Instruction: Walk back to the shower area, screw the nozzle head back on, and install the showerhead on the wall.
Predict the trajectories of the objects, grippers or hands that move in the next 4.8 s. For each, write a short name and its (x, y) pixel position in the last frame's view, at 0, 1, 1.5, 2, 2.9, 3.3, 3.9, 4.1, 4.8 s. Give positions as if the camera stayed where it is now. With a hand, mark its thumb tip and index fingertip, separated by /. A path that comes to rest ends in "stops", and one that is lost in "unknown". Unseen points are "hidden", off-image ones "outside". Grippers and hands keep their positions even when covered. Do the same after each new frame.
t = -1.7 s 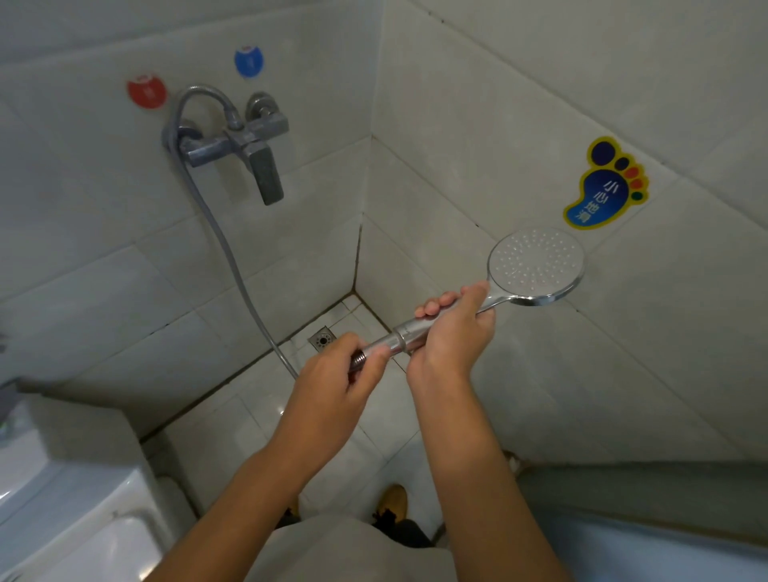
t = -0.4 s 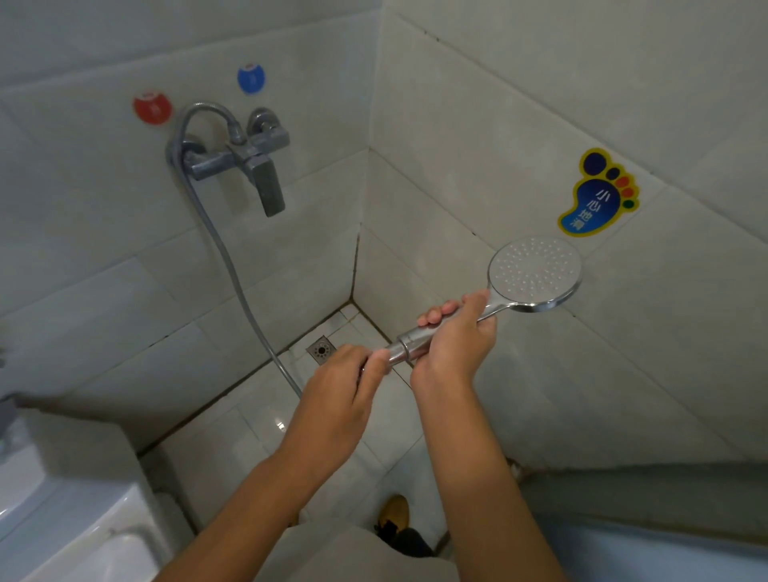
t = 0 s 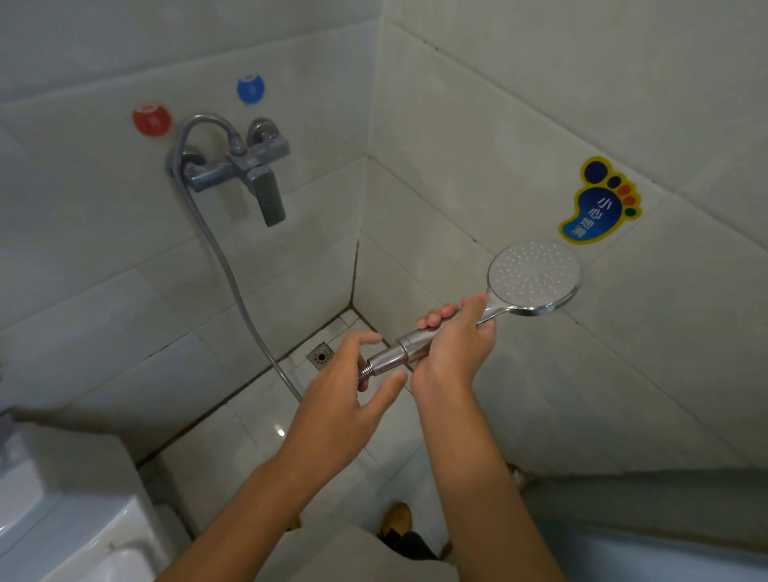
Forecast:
chrome handheld showerhead with hose: (494, 306) (504, 290) (492, 297) (471, 274) (439, 239) (434, 235) (426, 243) (416, 248) (406, 235)
left hand: (399, 368)/(392, 346) (408, 362)/(402, 369) (409, 372)/(405, 386) (402, 360)/(418, 391) (276, 223)/(281, 237) (278, 224)/(282, 241) (284, 226)/(281, 222) (274, 224)/(275, 239) (267, 221)/(271, 235)
right hand: (477, 293)/(456, 306) (484, 286)/(464, 296) (476, 294)/(457, 305) (426, 287)/(437, 309) (413, 264)/(417, 270) (411, 263)/(412, 268) (407, 259)/(405, 278) (401, 259)/(403, 274) (388, 248)/(396, 258)

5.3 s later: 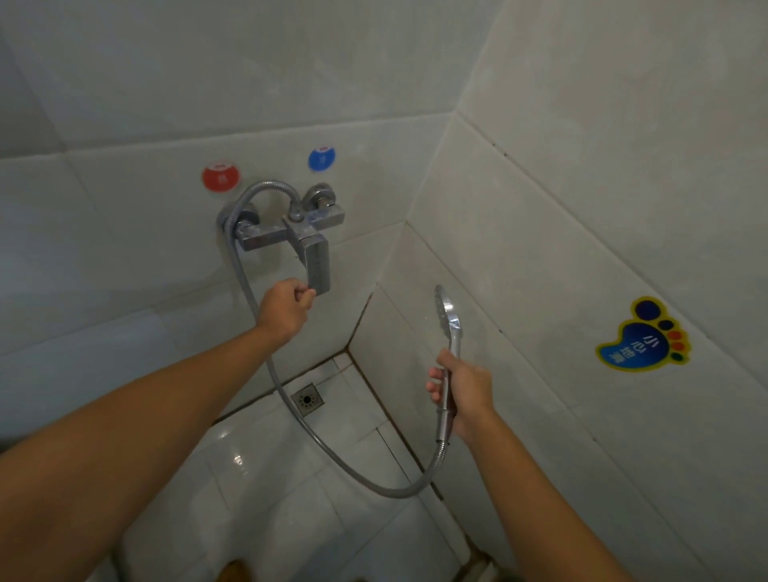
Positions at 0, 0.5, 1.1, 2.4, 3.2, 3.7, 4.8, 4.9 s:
chrome handheld showerhead with hose: (452, 341) (461, 351) (455, 340) (398, 293) (454, 127) outside hidden hidden
left hand: (310, 291)/(307, 299) (313, 292)/(309, 301) (313, 292)/(300, 302) (396, 351)/(403, 366) (445, 224)/(448, 216) outside unknown
right hand: (437, 354)/(435, 363) (435, 362)/(444, 371) (437, 358)/(436, 365) (385, 319)/(379, 325) (434, 209)/(440, 201) outside unknown

